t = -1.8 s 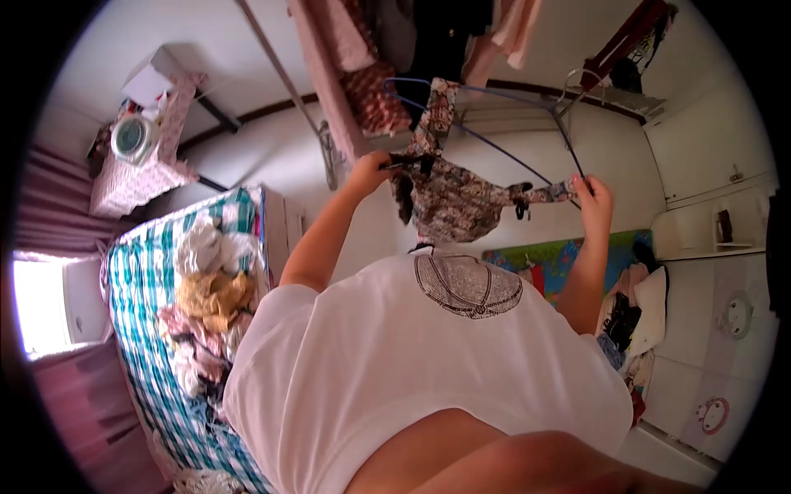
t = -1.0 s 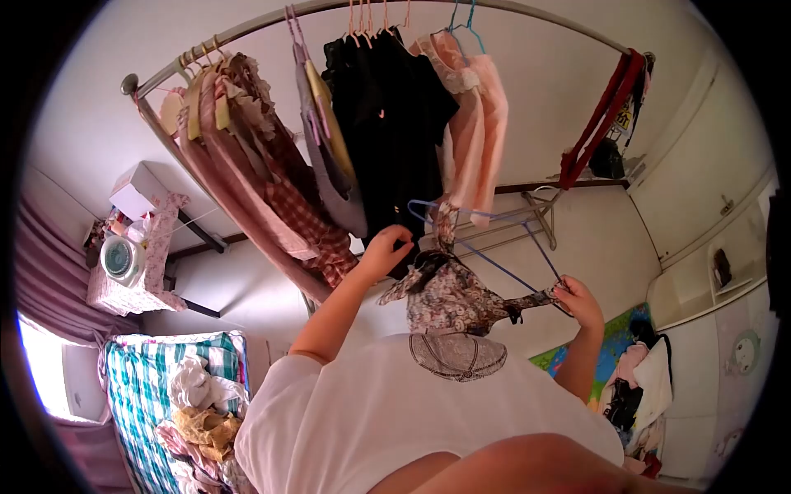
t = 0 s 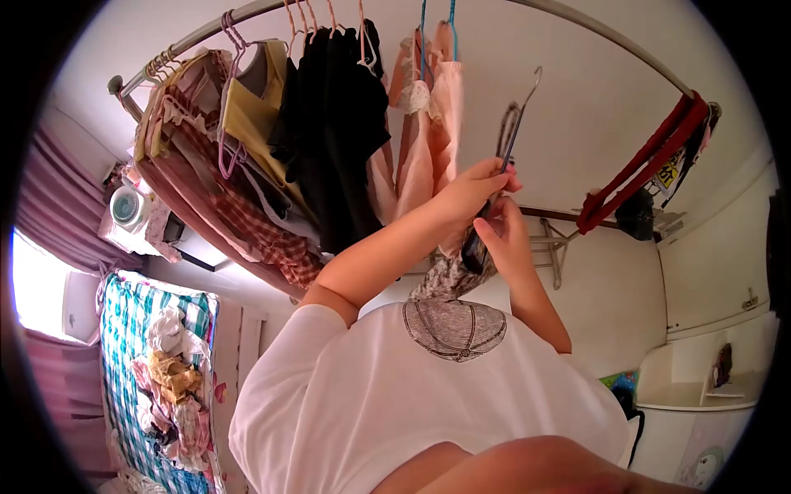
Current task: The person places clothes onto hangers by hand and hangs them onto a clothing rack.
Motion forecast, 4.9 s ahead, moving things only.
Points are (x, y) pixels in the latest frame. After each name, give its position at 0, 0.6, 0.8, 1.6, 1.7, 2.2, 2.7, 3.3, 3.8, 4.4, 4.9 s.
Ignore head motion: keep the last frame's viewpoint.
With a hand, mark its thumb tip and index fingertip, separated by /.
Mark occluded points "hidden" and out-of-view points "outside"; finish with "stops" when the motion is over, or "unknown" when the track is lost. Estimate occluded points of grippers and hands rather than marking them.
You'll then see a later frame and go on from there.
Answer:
dark floral sleeveless top: (455, 269) (483, 202) (493, 174) (482, 148) (477, 157) (405, 185) (405, 185) hidden hidden hidden hidden
gray-blue hanger with metal hook: (510, 138) (530, 76) (515, 55) (495, 55) (491, 55) (419, 69) hidden hidden hidden hidden hidden
left hand: (507, 175)/(513, 174) (499, 131)/(513, 120) (476, 132)/(483, 112) (466, 146)/(470, 110) (463, 151)/(467, 115) (315, 238)/(302, 202) (198, 390)/(173, 383) (166, 418)/(149, 419) (160, 420)/(149, 420) (174, 436)/(167, 433) unknown
right hand: (476, 220)/(489, 214) (523, 154)/(522, 140) (518, 116)/(514, 107) (485, 102)/(491, 96) (482, 113)/(490, 101) (323, 236)/(333, 189) (205, 378)/(178, 353) (163, 401)/(141, 388) (151, 393)/(136, 381) (172, 382)/(169, 370) (171, 374)/(173, 372)

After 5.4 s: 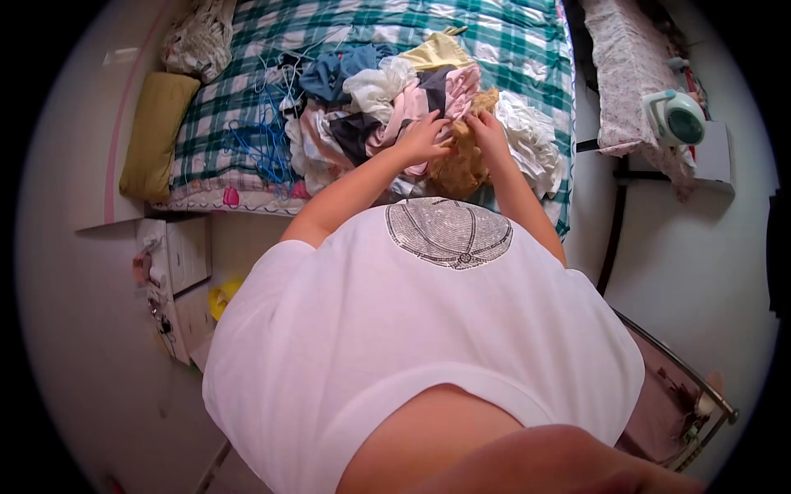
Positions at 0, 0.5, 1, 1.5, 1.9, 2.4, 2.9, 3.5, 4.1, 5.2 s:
mustard yellow floral garment: (463, 154) (477, 102) (411, 106) (424, 110) (433, 114) (429, 122) (419, 131) (403, 133) (397, 131) (395, 133)
left hand: (452, 155)/(447, 121) (418, 82)/(430, 77) (352, 48)/(370, 44) (370, 90)/(377, 77) (351, 99)/(356, 100) (342, 102)/(353, 88) (329, 125)/(333, 116) (318, 147)/(314, 142) (295, 178)/(285, 177) (287, 161)/(288, 165)
right hand: (467, 116)/(466, 122) (575, 66)/(571, 53) (434, 134)/(426, 101) (461, 107)/(471, 74) (526, 105)/(536, 72) (492, 141)/(500, 103) (501, 110)/(492, 96) (427, 126)/(419, 115) (405, 137)/(403, 135) (410, 147)/(407, 139)

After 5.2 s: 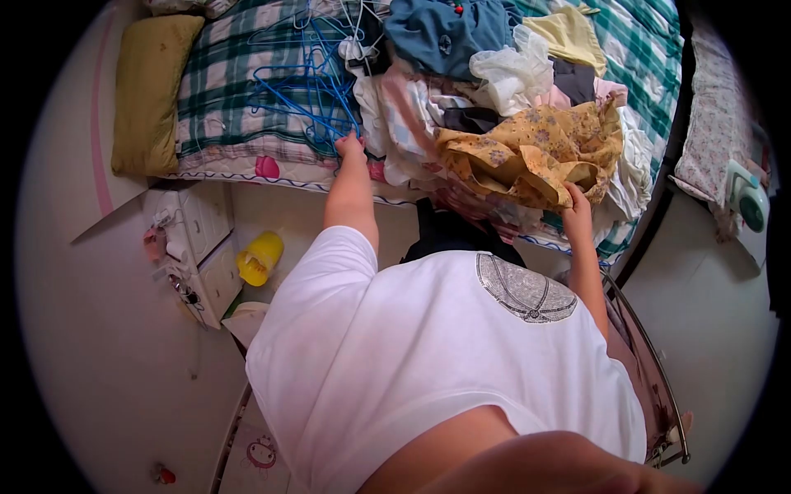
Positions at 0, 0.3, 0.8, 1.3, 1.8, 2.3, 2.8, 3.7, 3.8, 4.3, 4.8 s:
mustard yellow floral garment: (531, 154) (534, 154) (542, 170) (564, 190) (578, 202) (585, 187) (612, 235) (595, 219) (597, 217) (614, 250) (618, 269)
blue plastic hanger: (311, 99) (314, 94) (310, 81) (538, 135) (674, 211) (696, 284) (692, 277) (667, 254) (670, 255) (664, 264) (661, 263)
left hand: (349, 129)/(349, 133) (355, 117)/(358, 115) (369, 119)/(367, 107) (522, 196)/(535, 180) (570, 189)/(572, 167) (591, 186)/(590, 173) (588, 148)/(573, 145) (580, 165)/(592, 146) (582, 163)/(592, 143) (621, 215)/(643, 194) (633, 245)/(638, 226)
right hand: (559, 199)/(557, 186) (561, 196)/(557, 182) (574, 205)/(569, 187) (584, 191)/(579, 172) (673, 213)/(658, 218) (694, 296)/(673, 292) (685, 284)/(667, 287) (689, 290)/(692, 283) (692, 291)/(696, 285) (684, 293)/(686, 285) (682, 276)/(682, 268)

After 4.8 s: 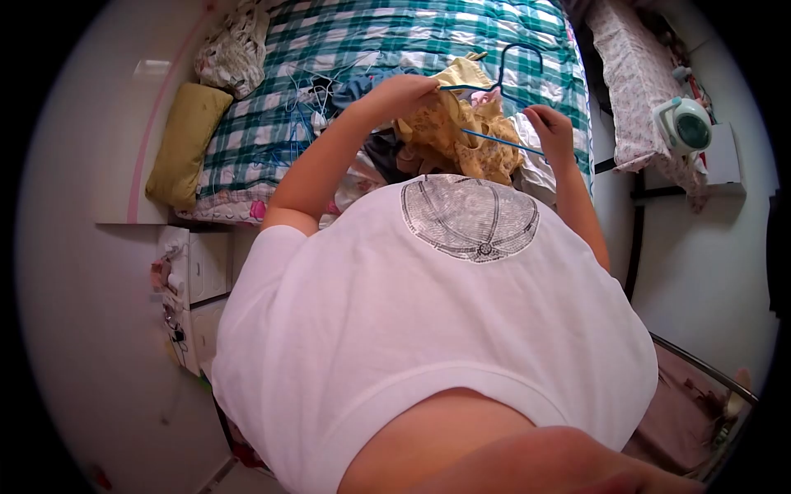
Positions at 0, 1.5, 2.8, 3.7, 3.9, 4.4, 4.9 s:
blue plastic hanger: (492, 114) (442, 114) (486, 89) (481, 95) stops
left hand: (434, 101)/(432, 91) (391, 111)/(394, 106) (401, 91)/(400, 85) (431, 97)/(423, 89) (439, 118)/(433, 99) (445, 103)/(444, 93) (438, 94)/(438, 86)
right hand: (524, 112)/(525, 112) (538, 119)/(543, 115) (533, 95)/(539, 96) (526, 99)/(531, 102) stops

